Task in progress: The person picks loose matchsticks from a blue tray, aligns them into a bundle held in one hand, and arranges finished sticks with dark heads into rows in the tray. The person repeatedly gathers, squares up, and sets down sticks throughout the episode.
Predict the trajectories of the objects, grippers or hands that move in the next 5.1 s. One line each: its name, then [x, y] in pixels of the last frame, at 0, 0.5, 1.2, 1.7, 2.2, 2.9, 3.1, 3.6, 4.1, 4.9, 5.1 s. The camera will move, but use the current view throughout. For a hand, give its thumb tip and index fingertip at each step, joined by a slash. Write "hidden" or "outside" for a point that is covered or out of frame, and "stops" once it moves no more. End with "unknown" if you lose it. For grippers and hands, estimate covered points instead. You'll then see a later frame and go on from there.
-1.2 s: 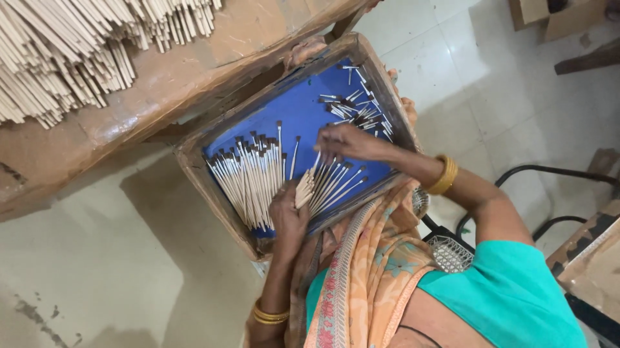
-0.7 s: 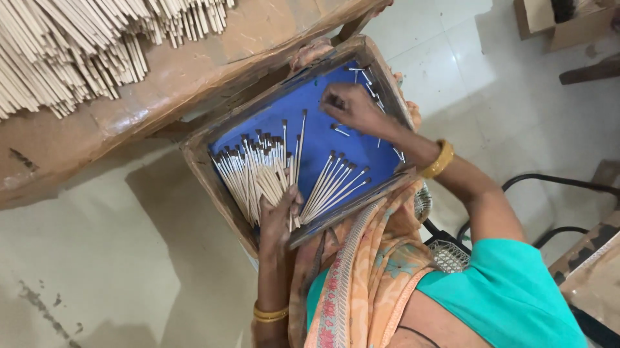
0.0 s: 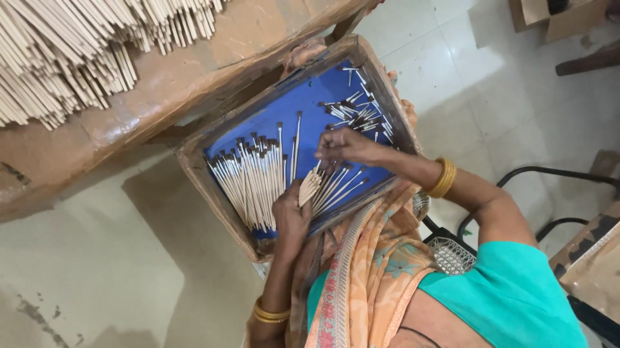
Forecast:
bundle of plain wooden sticks: [309, 188] [272, 189] [286, 183] [276, 194] [280, 181] [321, 190] [307, 188] [279, 185] [291, 182] [282, 185] [287, 185]
dark-headed wooden stick: [318, 166] [305, 173] [305, 173] hidden hidden hidden hidden hidden hidden hidden hidden
dark-headed wooden stick: hidden hidden [316, 169] [315, 183] [315, 183] hidden hidden hidden hidden hidden hidden
dark-headed wooden stick: hidden hidden hidden hidden [302, 166] [323, 167] [322, 158] [299, 146] stops
dark-headed wooden stick: hidden hidden hidden hidden hidden hidden hidden [299, 171] [319, 169] [315, 164] hidden
dark-headed wooden stick: hidden hidden hidden hidden hidden hidden hidden hidden hidden [301, 170] [314, 168]
left hand: [305, 190]/[306, 181] [286, 188]/[286, 185] [311, 183]/[311, 175] [289, 195]/[289, 190] [300, 181]/[298, 168] [315, 189]/[314, 175] [299, 197]/[305, 179] [300, 184]/[299, 180] [315, 184]/[316, 175] [301, 186]/[303, 174] [308, 187]/[308, 174]
right hand: [318, 147]/[320, 149] [323, 105]/[320, 94] [321, 145]/[323, 146] [343, 117]/[337, 105] [333, 113]/[331, 108] [329, 147]/[333, 150] [333, 138]/[334, 135] [329, 125]/[327, 117] [326, 147]/[328, 147] [322, 137]/[323, 136] [328, 137]/[327, 138]

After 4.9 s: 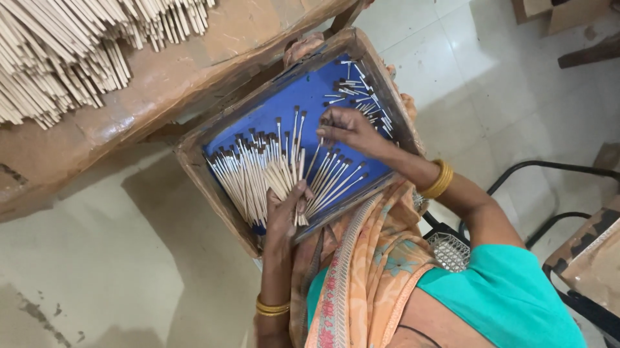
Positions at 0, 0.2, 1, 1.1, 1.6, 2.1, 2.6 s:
bundle of plain wooden sticks: [281, 182] [286, 181] [282, 188] [279, 188] [288, 176] [303, 188] [268, 188]
dark-headed wooden stick: [300, 166] [313, 164] [309, 160] stops
dark-headed wooden stick: hidden hidden hidden hidden [314, 161] [316, 164] [299, 169]
left hand: [300, 182]/[302, 170] [307, 183]/[307, 170] [295, 189]/[297, 183] [294, 188]/[296, 182] [306, 176]/[312, 166] [310, 187]/[311, 180] [284, 190]/[288, 186]
right hand: [321, 133]/[322, 132] [326, 132]/[325, 133] [344, 119]/[341, 102] [345, 114]/[342, 102] [329, 127]/[326, 127] [322, 144]/[323, 147] [317, 108]/[316, 100]

